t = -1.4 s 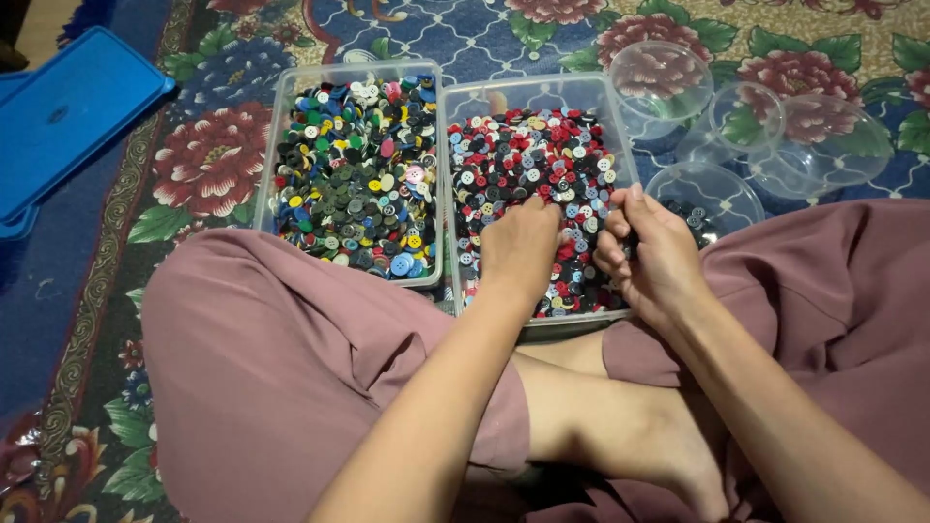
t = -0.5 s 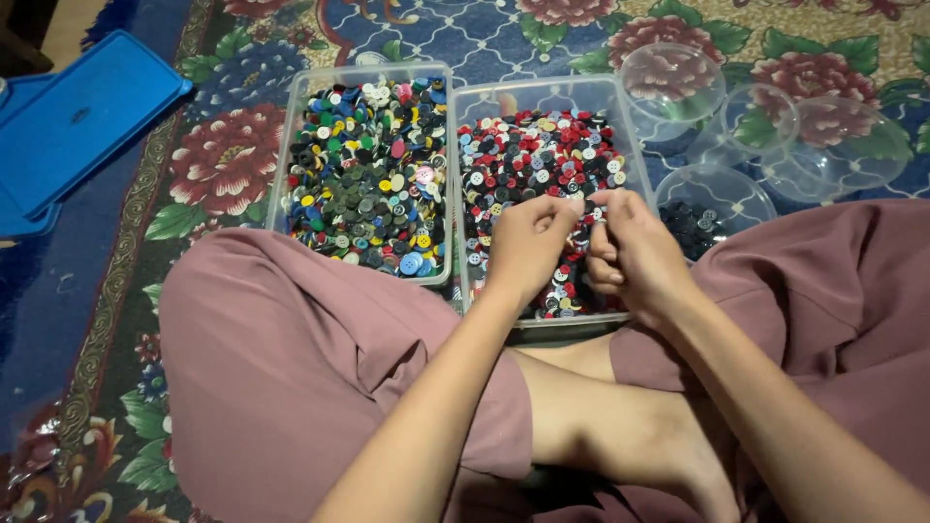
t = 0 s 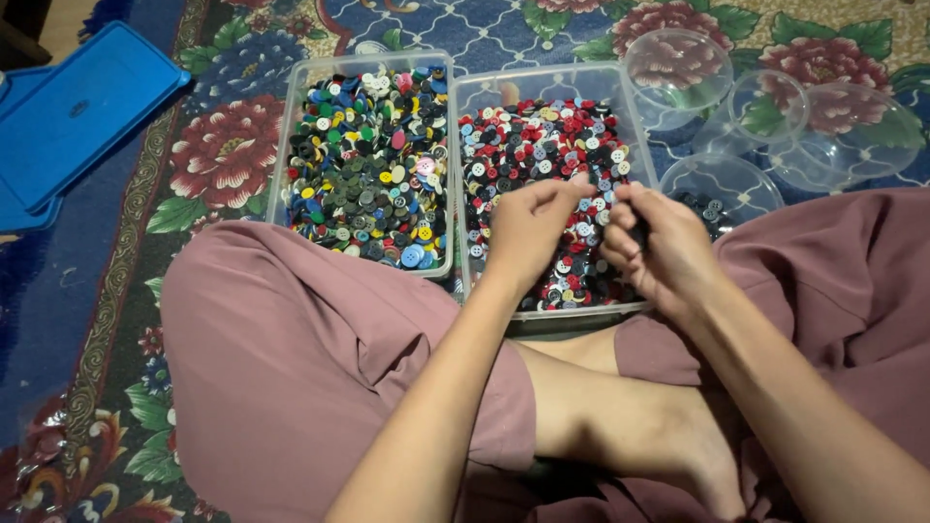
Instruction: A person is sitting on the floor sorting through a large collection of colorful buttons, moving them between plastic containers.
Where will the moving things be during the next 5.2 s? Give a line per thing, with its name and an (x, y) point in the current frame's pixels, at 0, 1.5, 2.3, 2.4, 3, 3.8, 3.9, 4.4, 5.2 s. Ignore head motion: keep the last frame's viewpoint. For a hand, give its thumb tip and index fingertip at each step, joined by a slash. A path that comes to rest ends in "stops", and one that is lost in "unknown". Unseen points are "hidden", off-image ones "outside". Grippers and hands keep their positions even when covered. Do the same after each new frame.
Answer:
handful of black buttons: (639, 232) hidden hidden hidden (670, 228) hidden hidden hidden hidden
left hand: (582, 190)/(590, 193) (562, 214)/(558, 232) (553, 210)/(559, 218) (545, 200)/(551, 211) (568, 241)/(556, 258) (548, 258)/(540, 264) (553, 248)/(542, 260) (551, 190)/(577, 209) (564, 242)/(572, 228)
right hand: (638, 183)/(620, 187) (587, 275)/(585, 258) (607, 216)/(602, 219) (616, 203)/(611, 215) (660, 186)/(650, 197) (585, 270)/(586, 260) (588, 262)/(589, 259) (608, 204)/(593, 220) (608, 210)/(595, 235)

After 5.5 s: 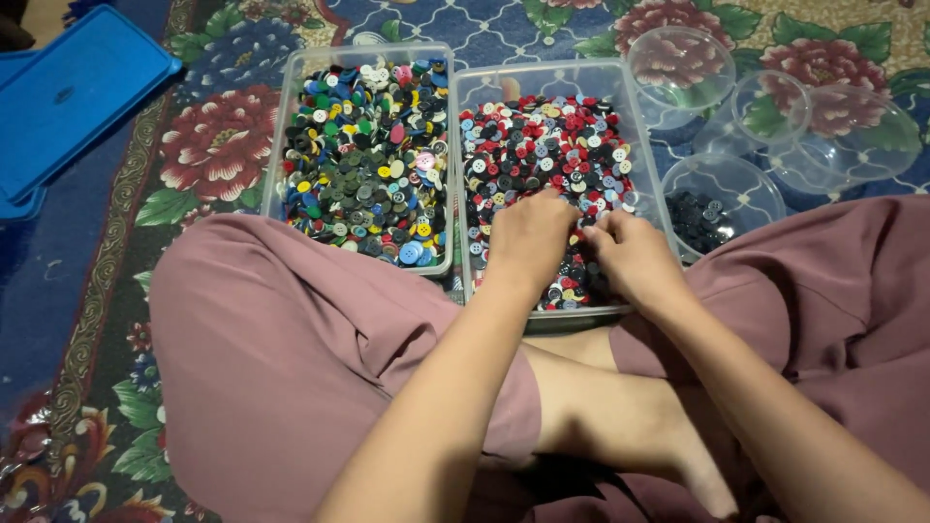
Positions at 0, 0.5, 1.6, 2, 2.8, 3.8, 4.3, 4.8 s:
left hand: (556, 223)/(569, 230) (559, 194)/(558, 200) (548, 219)/(545, 219) (556, 203)/(554, 215) (550, 234)/(556, 223) (529, 239)/(540, 238) (520, 238)/(533, 235) (529, 174)/(539, 177)
right hand: (590, 235)/(590, 247) (571, 263)/(572, 253) (627, 172)/(620, 197) (614, 177)/(608, 216) (616, 176)/(596, 200) (569, 238)/(568, 223) (546, 244)/(545, 224) (600, 184)/(606, 201)

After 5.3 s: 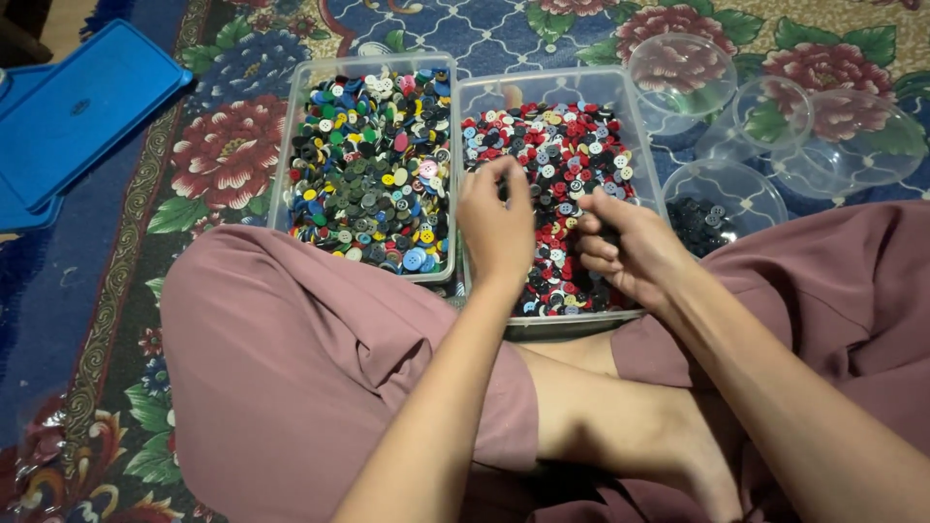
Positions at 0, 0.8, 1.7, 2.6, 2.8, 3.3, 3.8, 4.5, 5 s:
small bunch of black buttons: hidden hidden hidden (530, 187) (509, 209) hidden hidden hidden hidden
left hand: (512, 172)/(511, 160) (519, 204)/(524, 186) (534, 219)/(533, 207) (525, 173)/(544, 180) (498, 170)/(515, 187) (540, 180)/(542, 184) (532, 188)/(541, 182) (540, 210)/(540, 221) (561, 190)/(564, 195)
right hand: (599, 187)/(587, 201) (612, 177)/(587, 217) (585, 189)/(576, 220) (569, 223)/(550, 212) (566, 224)/(557, 217) (585, 191)/(578, 202) (619, 166)/(613, 202) (616, 170)/(590, 196) (576, 198)/(576, 212)

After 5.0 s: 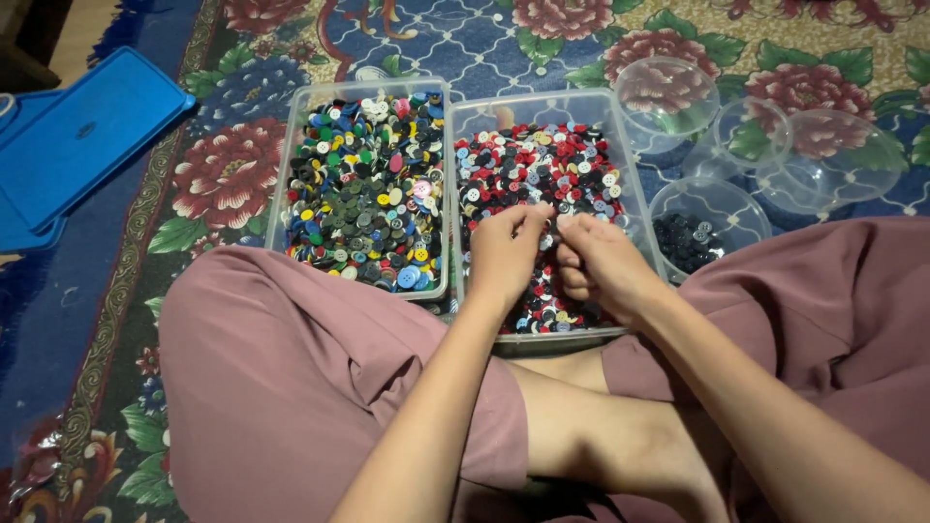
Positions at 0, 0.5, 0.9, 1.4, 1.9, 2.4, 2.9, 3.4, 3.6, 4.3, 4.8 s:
left hand: (545, 211)/(549, 215) (534, 194)/(527, 177) (546, 190)/(549, 181) (551, 182)/(546, 201) (555, 210)/(554, 214) (552, 213)/(549, 218) (534, 188)/(544, 192) (526, 193)/(531, 185) (527, 193)/(530, 184) (512, 178)/(522, 192) (572, 218)/(584, 196)
right hand: (560, 217)/(560, 231) (594, 213)/(604, 240) (595, 201)/(587, 237) (601, 193)/(573, 224) (578, 208)/(565, 234) (577, 205)/(562, 228) (571, 214)/(557, 227) (582, 209)/(562, 222) (581, 214)/(569, 236) (596, 203)/(593, 233) (604, 215)/(604, 225)

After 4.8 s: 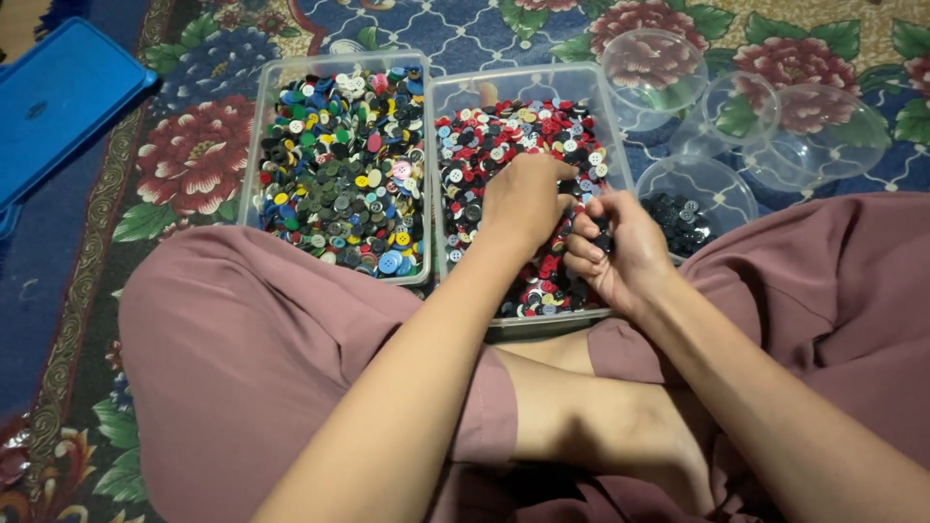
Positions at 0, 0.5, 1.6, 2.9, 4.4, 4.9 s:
handful of black buttons: (603, 237) hidden hidden (720, 175) hidden hidden
left hand: (564, 199)/(576, 176) (553, 166)/(549, 174) (570, 193)/(563, 189) (689, 159)/(705, 165) (488, 214)/(492, 143) (519, 204)/(475, 164)
right hand: (598, 196)/(598, 206) (597, 177)/(568, 189) (626, 177)/(616, 215) (736, 149)/(707, 158) (715, 214)/(728, 153) (543, 207)/(592, 164)

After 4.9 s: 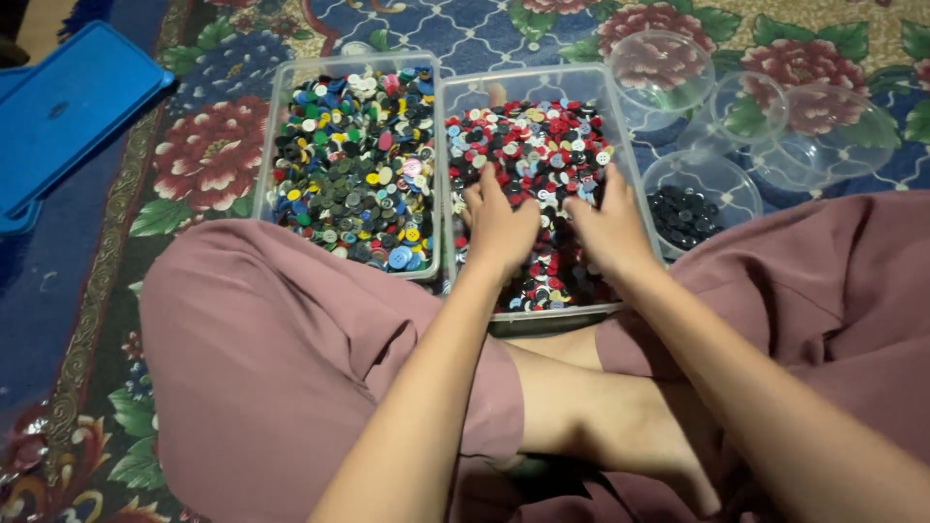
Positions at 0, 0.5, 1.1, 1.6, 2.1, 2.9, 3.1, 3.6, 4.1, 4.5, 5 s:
left hand: (534, 206)/(492, 167) (497, 203)/(509, 160) (540, 245)/(533, 237) (526, 214)/(532, 213) (531, 224)/(537, 216) (524, 194)/(519, 189) (516, 188)/(530, 187) (539, 229)/(538, 215) (497, 183)/(503, 195) (539, 168)/(532, 185) (528, 196)/(529, 201)
right hand: (558, 207)/(606, 169) (614, 202)/(600, 178) (559, 237)/(559, 222) (576, 226)/(570, 217) (571, 237)/(565, 223) (582, 200)/(575, 188) (585, 197)/(590, 195) (572, 208)/(570, 192) (568, 213)/(568, 208) (572, 196)/(585, 200) (591, 206)/(567, 202)

